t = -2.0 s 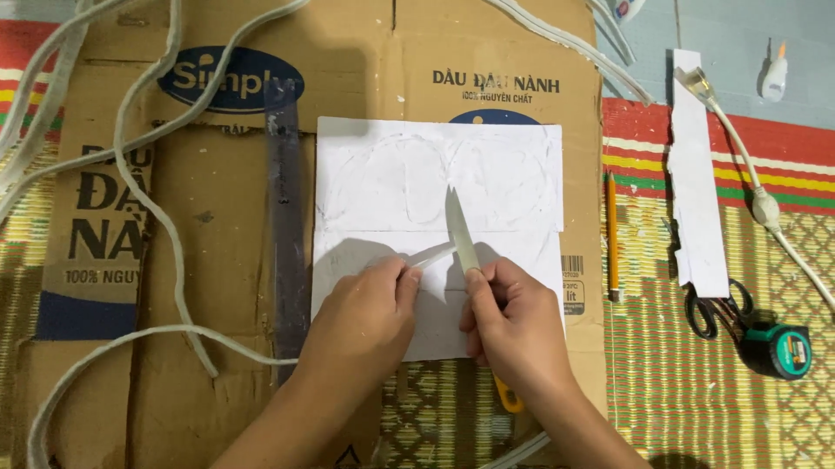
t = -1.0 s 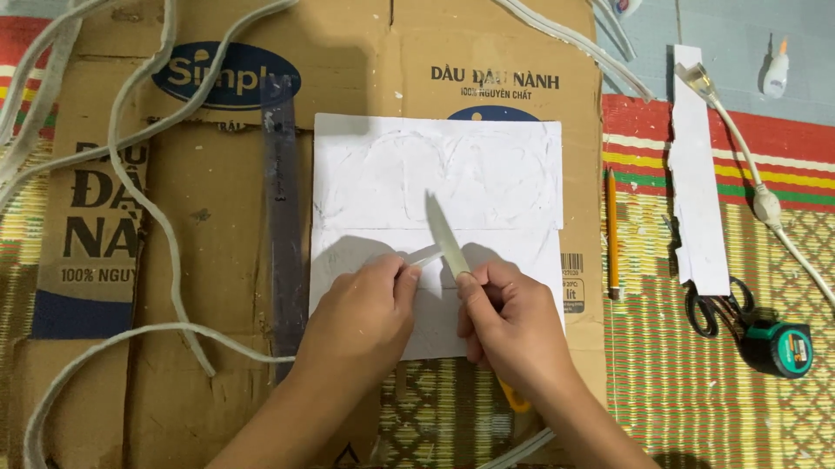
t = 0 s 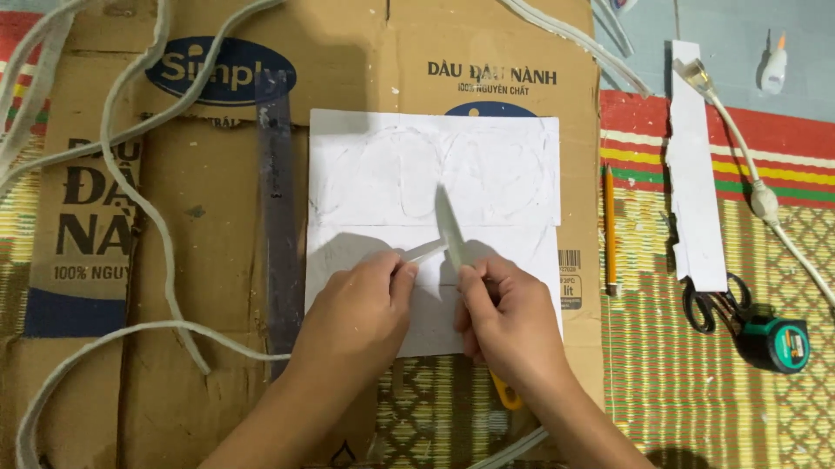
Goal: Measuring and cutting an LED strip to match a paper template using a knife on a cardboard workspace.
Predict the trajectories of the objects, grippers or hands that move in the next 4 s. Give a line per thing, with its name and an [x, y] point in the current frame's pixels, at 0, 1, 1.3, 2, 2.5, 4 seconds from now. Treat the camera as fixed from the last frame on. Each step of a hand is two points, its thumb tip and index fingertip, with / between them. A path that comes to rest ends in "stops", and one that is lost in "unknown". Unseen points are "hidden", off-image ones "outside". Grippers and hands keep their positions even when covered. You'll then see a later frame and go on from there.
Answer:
knife with yellow handle: [461, 262] [444, 270] [459, 261] [444, 271] [466, 260] [465, 258]
long white LED strip: [183, 323] [183, 323] [179, 324] [168, 315] [175, 318] [174, 311]
left hand: [412, 265]/[393, 308] [410, 264]/[398, 304] [411, 264]/[395, 307] [393, 276]/[373, 319] [396, 268]/[376, 302] [392, 265]/[377, 305]
right hand: [464, 267]/[471, 309] [450, 281]/[457, 312] [462, 266]/[462, 305] [446, 281]/[452, 320] [468, 267]/[464, 298] [466, 266]/[464, 300]

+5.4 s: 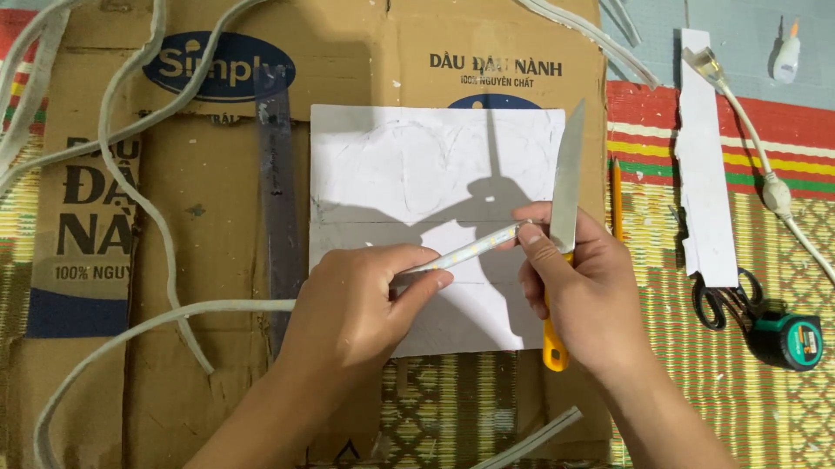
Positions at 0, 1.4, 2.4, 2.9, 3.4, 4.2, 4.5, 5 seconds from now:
knife with yellow handle: [562, 241] [472, 252] [442, 268] [444, 260] stops
long white LED strip: [202, 307] [209, 311] [210, 325] [218, 352] [225, 351] stops
left hand: [444, 276]/[445, 277] [415, 265]/[396, 296] [415, 256]/[404, 293] [433, 265]/[456, 280] [438, 264]/[467, 242] [442, 268]/[459, 262] [443, 265]/[458, 264] [443, 265]/[456, 245]
right hand: [527, 228]/[515, 222] [474, 260]/[465, 287] [455, 262]/[439, 332] [454, 275]/[454, 310] [456, 273]/[470, 315] [458, 275]/[458, 314] stops

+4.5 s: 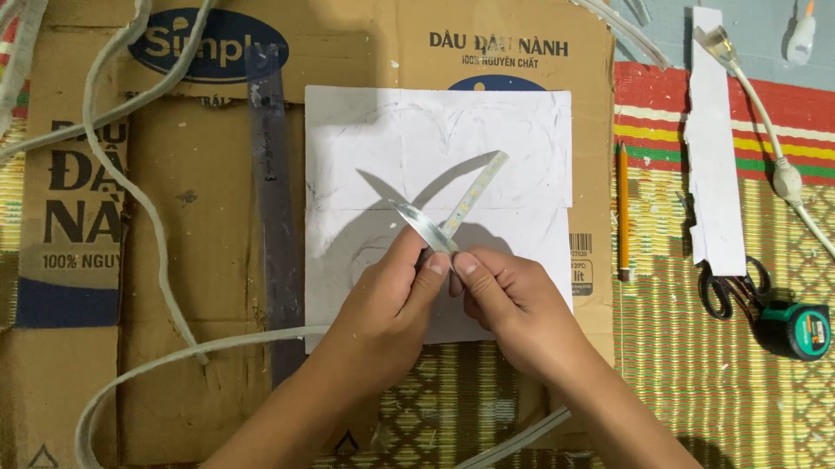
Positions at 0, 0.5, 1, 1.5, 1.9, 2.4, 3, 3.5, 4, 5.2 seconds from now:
knife with yellow handle: [446, 246] [443, 246] [446, 244] [448, 244] [448, 247] [442, 245] [483, 234] [461, 250] [469, 250] [434, 259]
long white LED strip: [215, 344] [215, 346] [218, 339] [220, 336] [220, 334] [220, 335] [209, 306] [201, 292] [191, 303] [198, 323]
left hand: [442, 254]/[458, 253] [442, 254]/[456, 232] [444, 252]/[458, 249] [446, 253]/[447, 278] [453, 257]/[442, 282] [451, 256]/[447, 283] [423, 257]/[411, 284] [410, 250]/[396, 275] [376, 259]/[360, 285] [404, 251]/[394, 273]
right hand: [463, 259]/[464, 303] [459, 259]/[461, 304] [461, 255]/[467, 303] [464, 257]/[467, 302] [463, 257]/[464, 302] [459, 258]/[460, 300] [482, 241]/[453, 282] [465, 259]/[454, 302] [470, 258]/[463, 296] [442, 262]/[449, 330]

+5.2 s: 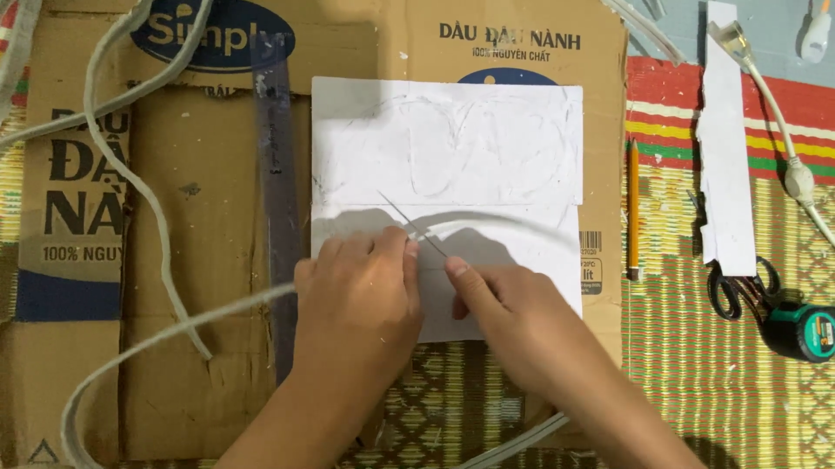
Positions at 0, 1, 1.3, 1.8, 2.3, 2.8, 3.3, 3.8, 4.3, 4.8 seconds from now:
knife with yellow handle: [442, 255] [446, 255] [448, 256] [471, 244] [460, 252] [463, 247] [457, 250] [461, 241] stops
long white LED strip: [202, 318] [210, 343] [211, 356] [214, 359] [217, 360] [218, 358] [220, 351] [227, 354] stops
white paper template: [446, 208] [466, 235] stops
left hand: [412, 246]/[401, 269] [429, 253]/[423, 289] [430, 257]/[437, 283] [436, 240]/[450, 270] [435, 237]/[431, 276] [431, 244]/[449, 272] [440, 256]/[449, 280] [445, 243]/[483, 243] [448, 241]/[483, 250] [450, 239]/[485, 239]
right hand: [451, 258]/[457, 328] [447, 269]/[487, 310] [448, 268]/[446, 302] [464, 252]/[492, 293] [452, 263]/[494, 300] [460, 258]/[494, 299] [456, 267]/[458, 265] [462, 257]/[457, 195] stops

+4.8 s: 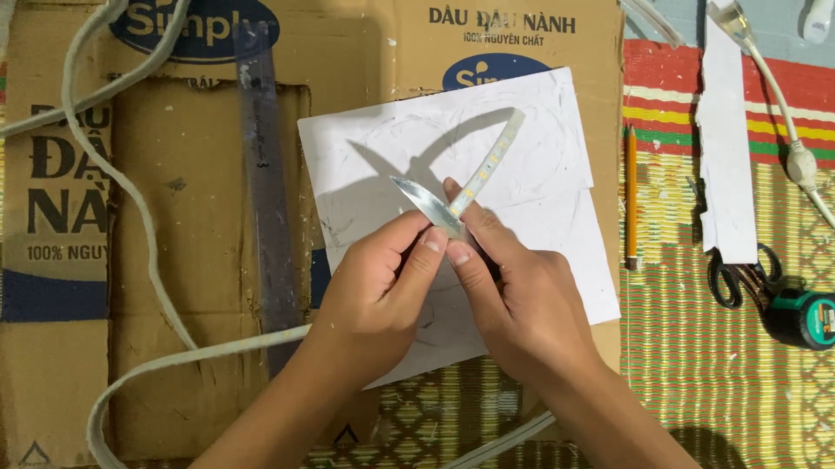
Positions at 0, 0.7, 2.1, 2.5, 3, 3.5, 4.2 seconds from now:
left hand: [439, 230]/[476, 230] [440, 231]/[457, 259] [439, 236]/[469, 260] [439, 235]/[473, 249] [440, 235]/[466, 265] [441, 234]/[481, 240] [439, 232]/[451, 273]

